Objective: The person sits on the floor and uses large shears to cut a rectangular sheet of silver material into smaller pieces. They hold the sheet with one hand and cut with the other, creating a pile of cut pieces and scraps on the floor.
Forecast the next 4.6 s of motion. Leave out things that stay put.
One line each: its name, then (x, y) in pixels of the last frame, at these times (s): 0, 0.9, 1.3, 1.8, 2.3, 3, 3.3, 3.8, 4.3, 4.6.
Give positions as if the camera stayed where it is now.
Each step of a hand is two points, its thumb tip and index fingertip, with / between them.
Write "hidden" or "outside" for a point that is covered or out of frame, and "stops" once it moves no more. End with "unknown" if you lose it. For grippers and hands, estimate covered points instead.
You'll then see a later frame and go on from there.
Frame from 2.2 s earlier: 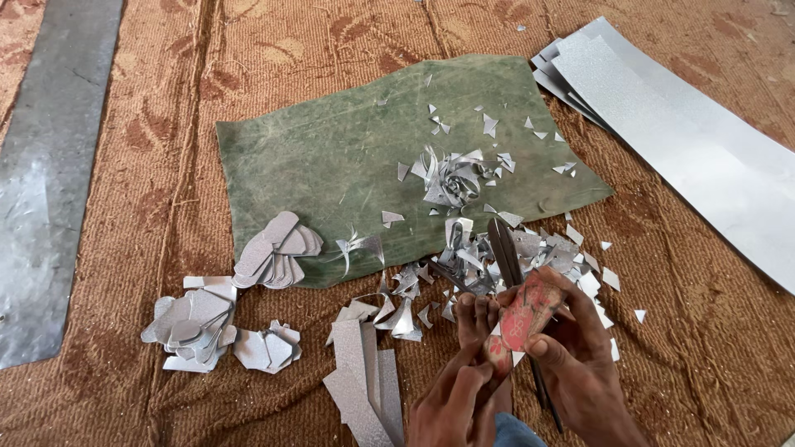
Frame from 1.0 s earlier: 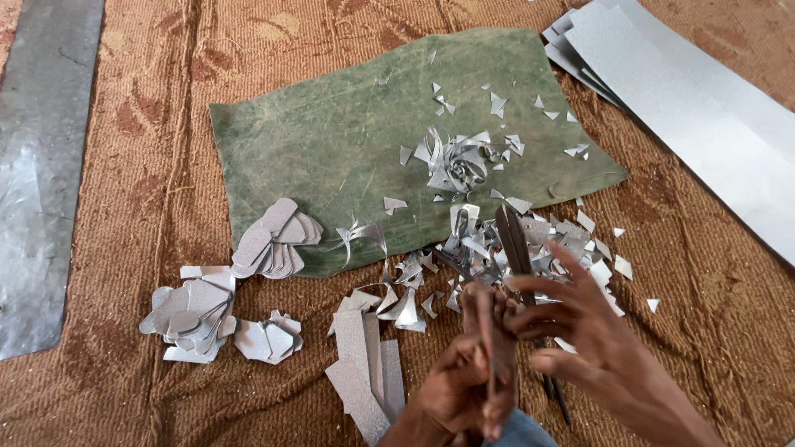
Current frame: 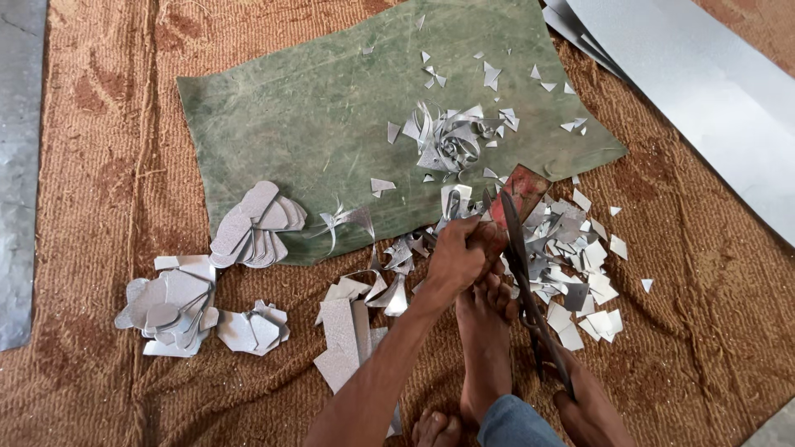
worn red template: (507, 209) (512, 210) (453, 184) (476, 276) (483, 219) (509, 209) (509, 211) (511, 209) (519, 210) (473, 201)
small silver sheet piece: hidden hidden hidden (479, 274) hidden hidden hidden hidden (521, 190) (503, 219)
left hand: (486, 234)/(494, 239) (492, 228)/(498, 239) (462, 205)/(478, 210) (456, 278)/(448, 269) (450, 244)/(468, 236) (488, 228)/(489, 235) (490, 226)/(486, 229) (490, 227)/(495, 231) (476, 210)/(473, 214) (412, 192)/(364, 178)
right hand: (561, 396)/(544, 339) (535, 350)/(528, 333) (544, 378)/(549, 322) (546, 314)/(540, 303) (579, 339)/(608, 311) (557, 393)/(546, 338) (548, 387)/(544, 341) (545, 359)/(526, 339) (545, 369)/(529, 343) (544, 366)/(527, 344)

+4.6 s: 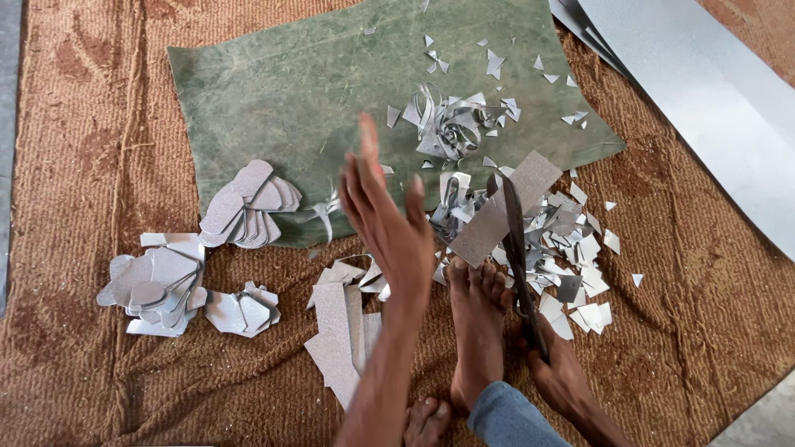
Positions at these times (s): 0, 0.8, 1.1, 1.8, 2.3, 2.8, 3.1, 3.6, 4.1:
worn red template: (479, 192) (358, 164) stops
small silver sheet piece: (503, 209) (502, 214) (503, 215) (511, 214) (512, 214) (513, 213) (512, 223) (511, 222) (435, 156)
left hand: (412, 177)/(363, 160) (481, 243)/(476, 257) (477, 237)/(476, 247) (480, 205)/(472, 180) (480, 205)/(463, 168) (482, 208)/(473, 175) (472, 224)/(471, 187) (474, 224)/(467, 186) (411, 156)/(405, 143)
right hand: (532, 357)/(517, 335) (533, 362)/(523, 330) (536, 365)/(524, 321) (538, 376)/(536, 322) (536, 371)/(531, 323) (527, 345)/(517, 336) (535, 367)/(526, 320) (536, 353)/(526, 325) (541, 340)/(563, 284)

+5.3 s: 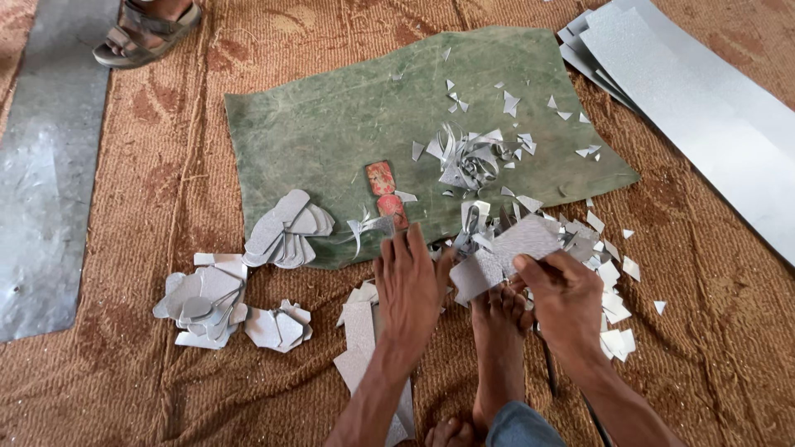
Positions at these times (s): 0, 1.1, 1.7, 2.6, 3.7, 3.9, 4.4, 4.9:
large black shears: (547, 354) (538, 304) (539, 303) (536, 307) (543, 290) stops
small silver sheet piece: (503, 257) (523, 235) (531, 240) (529, 249) (460, 243) (455, 255) (466, 260) (403, 258)
left hand: (446, 249)/(421, 230) (504, 229)/(498, 207) (509, 232)/(505, 210) (509, 245)/(504, 222) (439, 266)/(422, 260) (438, 281)/(421, 276) (444, 290)/(441, 292) (389, 287)/(372, 286)
right hand: (525, 270)/(526, 280) (567, 391)/(563, 353) (556, 394)/(537, 360) (558, 395)/(545, 352) (471, 280)/(479, 261) (469, 273)/(475, 270) (467, 279)/(471, 287) (455, 291)/(467, 281)

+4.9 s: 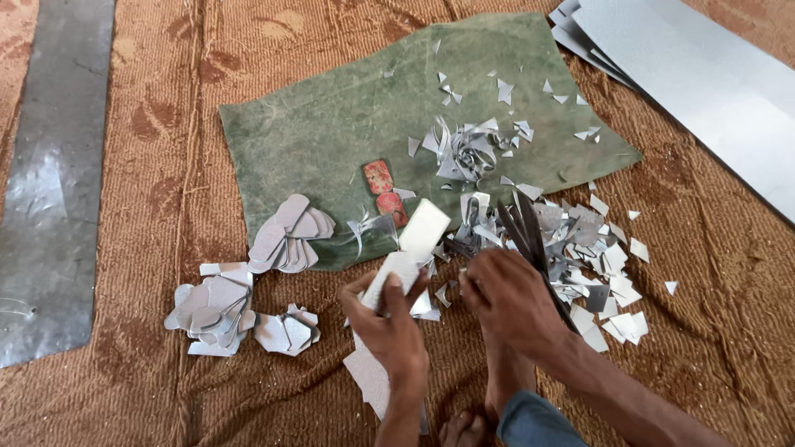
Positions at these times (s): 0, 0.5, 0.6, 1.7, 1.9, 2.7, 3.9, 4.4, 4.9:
large black shears: (540, 267) (540, 267) (540, 267) (546, 296) (544, 293) (543, 293) (536, 289) (541, 281) (541, 281)
small silver sheet piece: (406, 255) (476, 300) (480, 304) (492, 266) (490, 270) (482, 257) (468, 246) (489, 274) (486, 264)
left hand: (394, 285)/(377, 284) (473, 313)/(436, 250) (478, 309)/(455, 248) (489, 272)/(499, 214) (489, 274)/(491, 218) (482, 261)/(508, 226) (470, 253)/(497, 232) (487, 273)/(488, 258) (492, 339)/(509, 318)
right hand: (459, 284)/(472, 273) (497, 270)/(509, 293) (501, 274)/(509, 294) (575, 388)/(561, 349) (567, 382)/(555, 347) (560, 367)/(549, 350) (549, 361)/(546, 354) (543, 340)/(535, 332) (577, 348)/(548, 318)

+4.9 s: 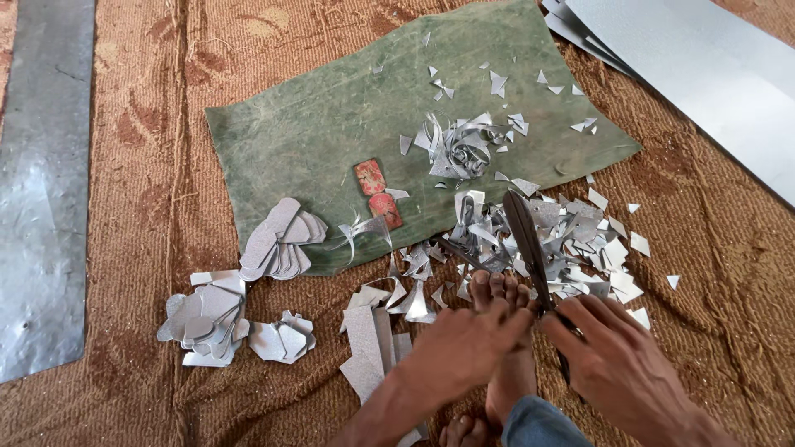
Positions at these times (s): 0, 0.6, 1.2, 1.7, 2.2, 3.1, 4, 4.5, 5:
large black shears: (542, 286) (540, 291) (542, 291) (543, 287) (541, 287) (544, 284) (558, 272) (556, 273) (550, 271)
small silver sheet piece: (483, 263) (480, 253) (487, 265) (481, 259) (477, 262) (473, 246) (242, 297) (264, 227) (264, 227)
bunch of silver strips: (373, 358) (373, 358) (373, 358) (373, 358) (373, 358) (373, 358) (373, 358) (373, 358) (382, 404)
left hand: (492, 340)/(508, 318) (478, 242)/(486, 232) (493, 251)/(498, 235) (488, 253)/(494, 238) (490, 255)/(497, 240) (493, 246)/(503, 231) (264, 309)/(230, 274) (364, 309)/(343, 265) (410, 404)/(393, 313)
right hand: (578, 346)/(548, 317) (548, 349)/(553, 343) (571, 378)/(568, 339) (563, 373)/(550, 339) (569, 378)/(552, 339) (563, 358)/(556, 324) (557, 312)/(571, 290) (557, 315)/(569, 294) (554, 318)/(566, 298)

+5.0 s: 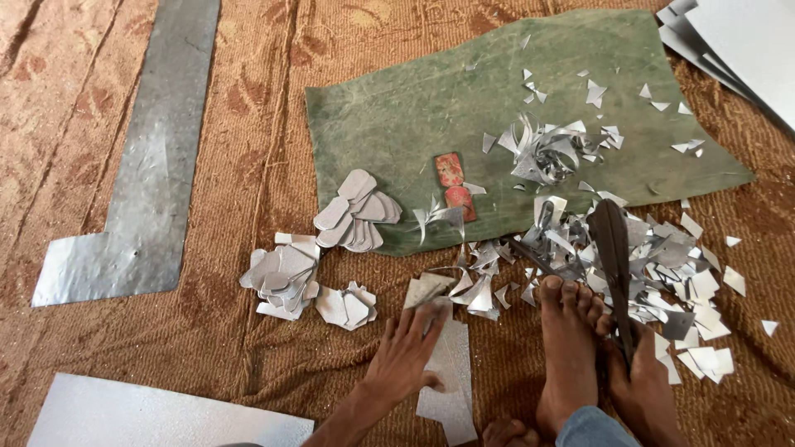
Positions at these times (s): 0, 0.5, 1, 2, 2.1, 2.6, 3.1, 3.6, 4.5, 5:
large black shears: (619, 292) (618, 295) (621, 259) stops
worn red template: (455, 187) (455, 187) (455, 187) (483, 125) (540, 207) (571, 357) (595, 341) (591, 354) (609, 327) (613, 359)
bunch of silver strips: (448, 376) (445, 394) (467, 387) (569, 338) (567, 339) (587, 376) (612, 354) (609, 363) (625, 340) (636, 375)
left hand: (445, 397)/(443, 305) (449, 378)/(453, 335) (482, 374)/(465, 363) (484, 89)/(495, 90) (532, 190)/(549, 201) (586, 338)/(533, 277) (599, 421)/(578, 368) (536, 417)/(566, 377) (564, 304)/(563, 275) (598, 362)/(600, 349)
right hand: (611, 343)/(627, 325) (603, 344)/(623, 329) (531, 387)/(523, 364) (590, 343)/(594, 359) (590, 343)/(590, 353) (621, 346)/(593, 298) (645, 303)/(629, 278) (615, 336)/(619, 284) (635, 327)/(652, 261) (652, 367)/(632, 287)

